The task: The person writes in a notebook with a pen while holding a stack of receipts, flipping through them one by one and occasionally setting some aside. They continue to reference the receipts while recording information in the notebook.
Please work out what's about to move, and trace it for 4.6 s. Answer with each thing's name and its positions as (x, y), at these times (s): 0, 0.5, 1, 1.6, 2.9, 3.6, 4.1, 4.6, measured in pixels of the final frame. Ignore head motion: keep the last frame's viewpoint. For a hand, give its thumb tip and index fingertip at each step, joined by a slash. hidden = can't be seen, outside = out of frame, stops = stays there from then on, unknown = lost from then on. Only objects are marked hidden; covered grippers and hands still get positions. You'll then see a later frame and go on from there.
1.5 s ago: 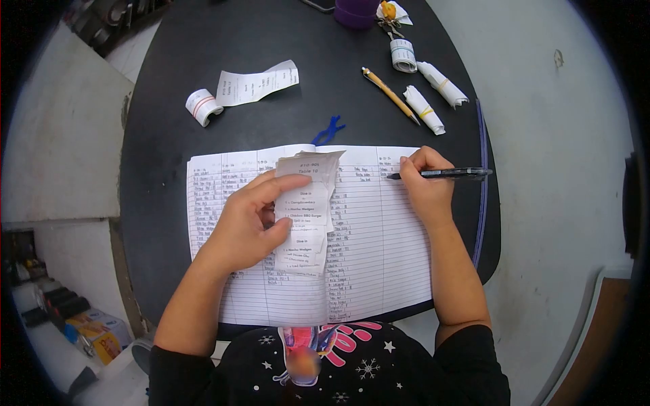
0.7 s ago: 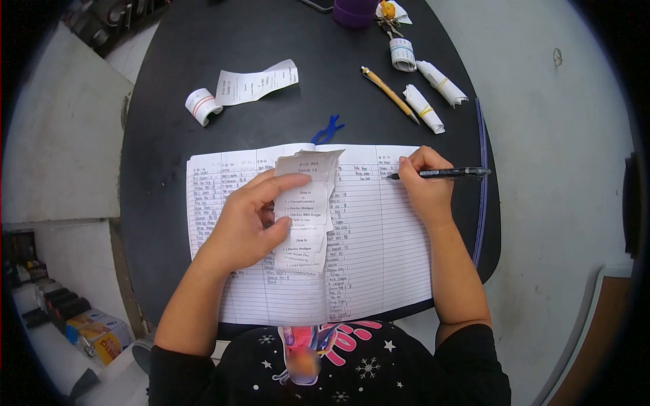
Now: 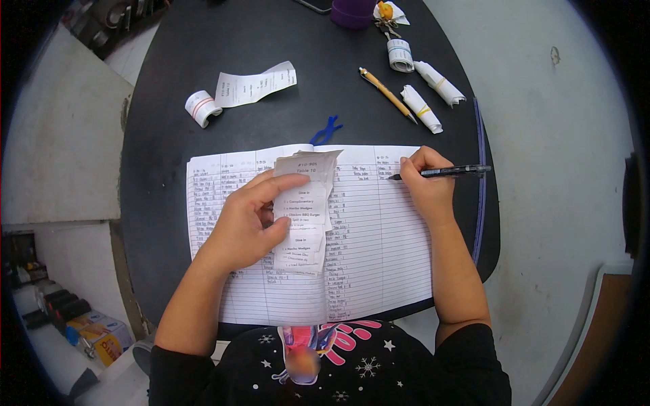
black pen: (441, 172) (443, 172) (443, 173) (444, 173) (406, 248) (363, 238) (367, 239) (383, 239)
stack of receipts: (303, 213) (303, 212) (303, 212) (302, 212) (294, 202) (294, 207) (294, 207) (301, 210)
printed paper receipt: (303, 194) (303, 194) (303, 194) (303, 193) (291, 183) (290, 189) (290, 188) (298, 190)
left hand: (283, 222)/(304, 183) (284, 221)/(305, 183) (283, 224)/(303, 184) (283, 224)/(303, 184) (276, 216)/(287, 171) (276, 232)/(291, 169) (279, 227)/(292, 171) (282, 222)/(297, 174)
right hand: (401, 161)/(413, 176) (403, 160)/(416, 175) (404, 161)/(417, 175) (407, 159)/(418, 175) (343, 229)/(341, 210) (317, 229)/(314, 208) (318, 226)/(317, 208) (336, 210)/(339, 190)

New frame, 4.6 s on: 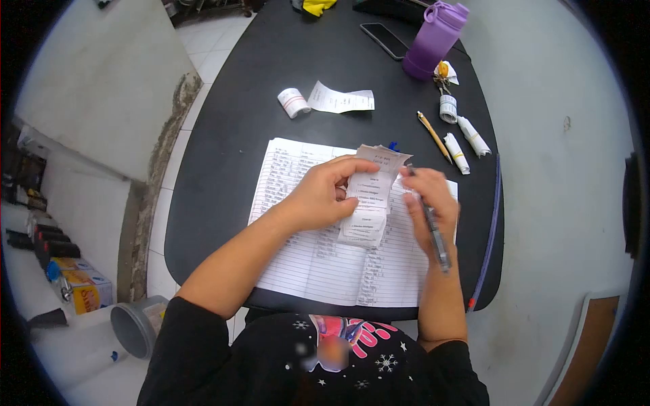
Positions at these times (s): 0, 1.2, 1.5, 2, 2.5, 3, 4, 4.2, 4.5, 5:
black pen: (431, 221) (462, 201) stops
left hand: (352, 203)/(373, 170) (351, 206)/(375, 182) stops
right hand: (403, 196)/(408, 182) (434, 187)/(441, 201) stops

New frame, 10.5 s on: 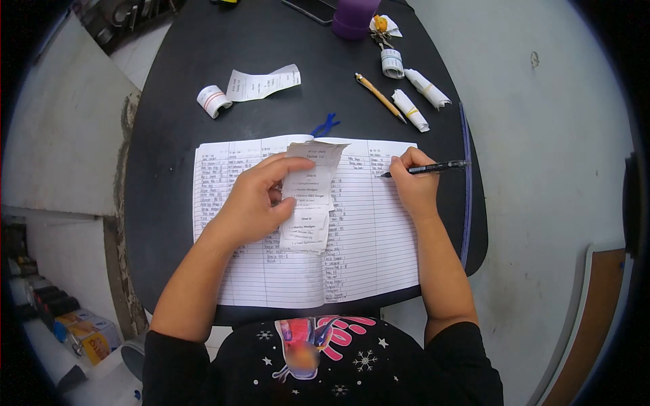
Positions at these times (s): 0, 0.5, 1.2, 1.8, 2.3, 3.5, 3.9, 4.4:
black pen: (425, 168) (429, 168) (433, 167) (435, 166) (433, 168) (357, 213) (364, 217) (365, 215)
left hand: (288, 201)/(308, 170) (288, 201)/(308, 170) (289, 201)/(309, 170) (289, 201)/(308, 168) (289, 200)/(309, 168) (292, 212)/(306, 156) (292, 215)/(309, 161) (296, 213)/(311, 164)
right hand: (393, 160)/(403, 174) (398, 160)/(406, 173) (399, 157)/(409, 171) (401, 157)/(411, 171) (398, 159)/(408, 173) (326, 209)/(322, 179) (331, 207)/(327, 182) (341, 185)/(337, 179)

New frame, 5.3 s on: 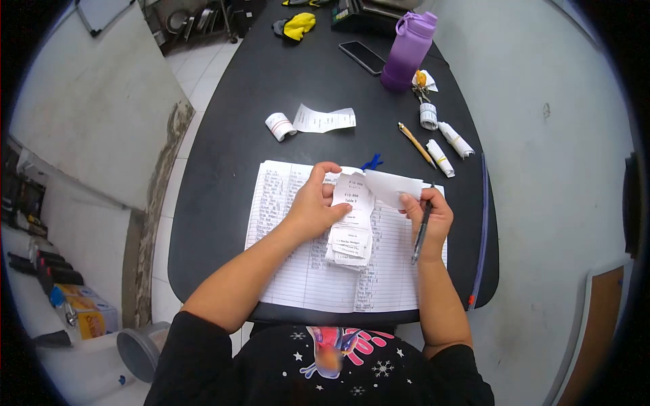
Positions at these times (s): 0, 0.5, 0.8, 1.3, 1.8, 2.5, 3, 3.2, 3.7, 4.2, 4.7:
black pen: (421, 231) (403, 162) (340, 125) (350, 129) (421, 163) (417, 221) (414, 225) (418, 217) (462, 190) (456, 191) (455, 192)
stack of receipts: (351, 221) (353, 227) (352, 228) (352, 228) (360, 213) (370, 216) (370, 215) (368, 212) (360, 211) stops
printed paper receipt: (391, 189) (374, 111) (311, 110) (326, 110) stops
curled paper receipt: (324, 120) (324, 120) (314, 124) (333, 125) stops
left hand: (347, 206)/(342, 177) (349, 211)/(347, 207) (350, 212)/(355, 208) (350, 211)/(355, 206) (350, 218)/(359, 174) (351, 231)/(371, 182) (349, 228)/(368, 178) (351, 224)/(368, 177) (346, 220)/(361, 177) stops
right hand: (403, 195)/(409, 197) (391, 132)/(391, 128) (336, 115)/(331, 107) (349, 119)/(353, 110) (385, 145)/(399, 146) (382, 203)/(404, 196) (380, 204)/(403, 198) (402, 191)/(413, 188) (428, 173)/(435, 183) (429, 182)/(437, 195) (429, 182)/(435, 195)

